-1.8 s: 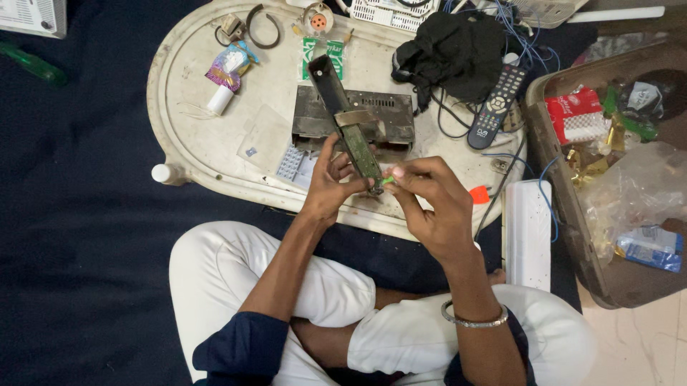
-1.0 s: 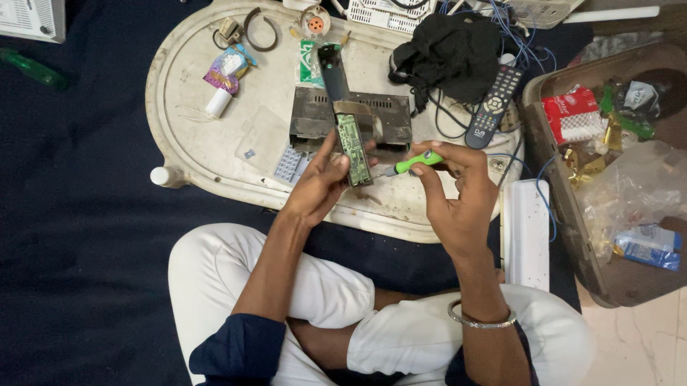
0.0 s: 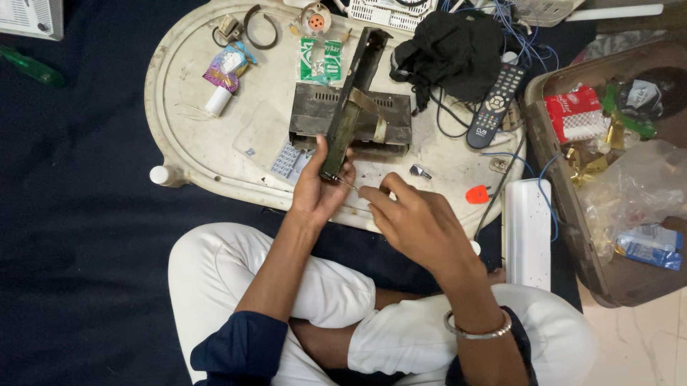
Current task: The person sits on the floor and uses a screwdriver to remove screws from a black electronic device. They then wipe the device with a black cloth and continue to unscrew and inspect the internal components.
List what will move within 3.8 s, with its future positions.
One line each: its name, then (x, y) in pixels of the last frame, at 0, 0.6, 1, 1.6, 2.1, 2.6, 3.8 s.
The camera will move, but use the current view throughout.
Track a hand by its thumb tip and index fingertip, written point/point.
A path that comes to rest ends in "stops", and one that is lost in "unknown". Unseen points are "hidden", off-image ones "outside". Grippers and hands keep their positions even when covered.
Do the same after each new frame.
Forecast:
black front panel with circuit board: (353, 104) (363, 102) (366, 102) stops
green-handled screwdriver: (360, 192) (373, 197) (373, 202) (369, 200) (368, 208) (369, 201) (363, 202)
left hand: (317, 139)/(338, 139) (304, 134)/(345, 132) stops
right hand: (370, 210)/(362, 192) (380, 208)/(358, 185) (361, 194)/(358, 184) (372, 211)/(350, 186) (362, 197)/(349, 188) (371, 207)/(345, 181) (368, 211)/(344, 184)

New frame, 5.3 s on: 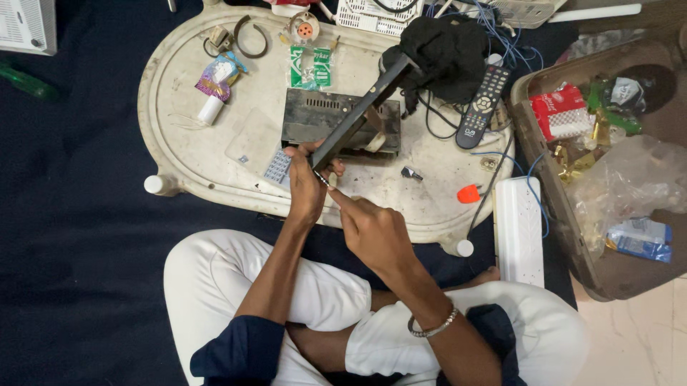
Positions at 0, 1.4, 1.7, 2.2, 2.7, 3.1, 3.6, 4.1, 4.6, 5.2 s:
black front panel with circuit board: (361, 112) (367, 125) (368, 126) (355, 113) (341, 114) (345, 129) (348, 132) (346, 140) (346, 139) (352, 139)
green-handled screwdriver: (334, 190) (354, 218) (349, 222) (356, 218) (402, 177) (403, 177) (389, 178) (379, 192) (384, 197) (372, 177)
left hand: (289, 147)/(329, 144) (295, 149)/(329, 150) (294, 151)/(330, 151) (290, 147)/(325, 145) (323, 145)/(342, 142) (355, 166)/(357, 147) (358, 172)/(353, 151) (332, 154)/(345, 141) (328, 152)/(344, 145) (335, 159)/(344, 142)
right hand: (346, 209)/(334, 187) (339, 208)/(333, 192) (341, 208)/(330, 194) (346, 203)/(331, 191) (393, 186)/(391, 175) (381, 178)/(382, 173) (376, 182)/(383, 154) (371, 192)/(363, 168) (376, 195)/(364, 172) (384, 196)/(366, 173)

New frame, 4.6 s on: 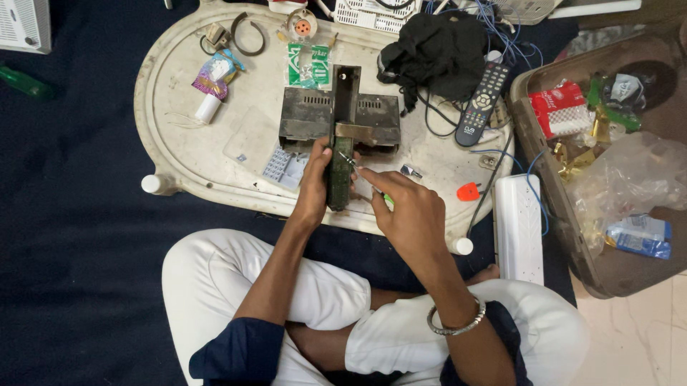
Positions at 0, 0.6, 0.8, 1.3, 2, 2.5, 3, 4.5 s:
black front panel with circuit board: (343, 137) (350, 137) (352, 132) (354, 131) (357, 132) (331, 129) (330, 140) (340, 142)
green-handled screwdriver: (382, 195) (376, 174) (395, 185) (384, 186) (386, 199) (404, 194) (373, 201) hidden
left hand: (326, 150)/(342, 143) (333, 157)/(342, 140) (343, 175)/(340, 139) (348, 166)/(335, 138) (345, 167)/(339, 139) (338, 152)/(328, 136) (326, 155)/(338, 144) (352, 164)/(345, 144)
right hand: (375, 193)/(362, 170) (383, 195)/(365, 171) (394, 196)/(366, 167) (375, 199)/(362, 173) (375, 190)/(363, 177) (390, 200)/(390, 190) (380, 206)/(369, 203) (363, 184)/(357, 182)

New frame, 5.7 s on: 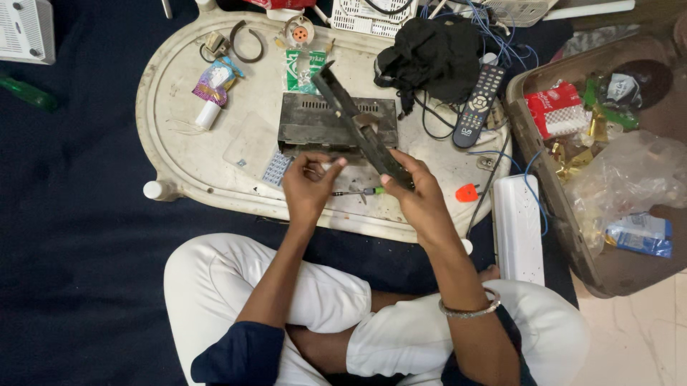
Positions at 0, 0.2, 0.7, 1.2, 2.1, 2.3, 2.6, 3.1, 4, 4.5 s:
black front panel with circuit board: (362, 129) (358, 135) (350, 152) (354, 157) (380, 180) (374, 173) (377, 178) (366, 181) (370, 176) (360, 172)
black metal set-top box case: (338, 125) (338, 125) (338, 123) (340, 125) (345, 140) (348, 140) (348, 135) (352, 141) stops
left hand: (344, 162)/(328, 160) (309, 159)/(285, 140) (301, 160)/(274, 131) (292, 150)/(273, 129) (312, 150)/(294, 121) (311, 149)/(296, 126) (315, 146)/(303, 126) (356, 178)/(353, 147) (345, 164)/(340, 132) (323, 157)/(353, 151)
right hand: (383, 180)/(388, 153) (385, 179)/(387, 153) (410, 151)/(401, 153) (418, 145)/(403, 140) (446, 137)/(433, 136) (440, 134)/(426, 147) (434, 135)/(417, 155) (426, 139)/(408, 161) (433, 140)/(419, 140) (421, 143)/(415, 148)

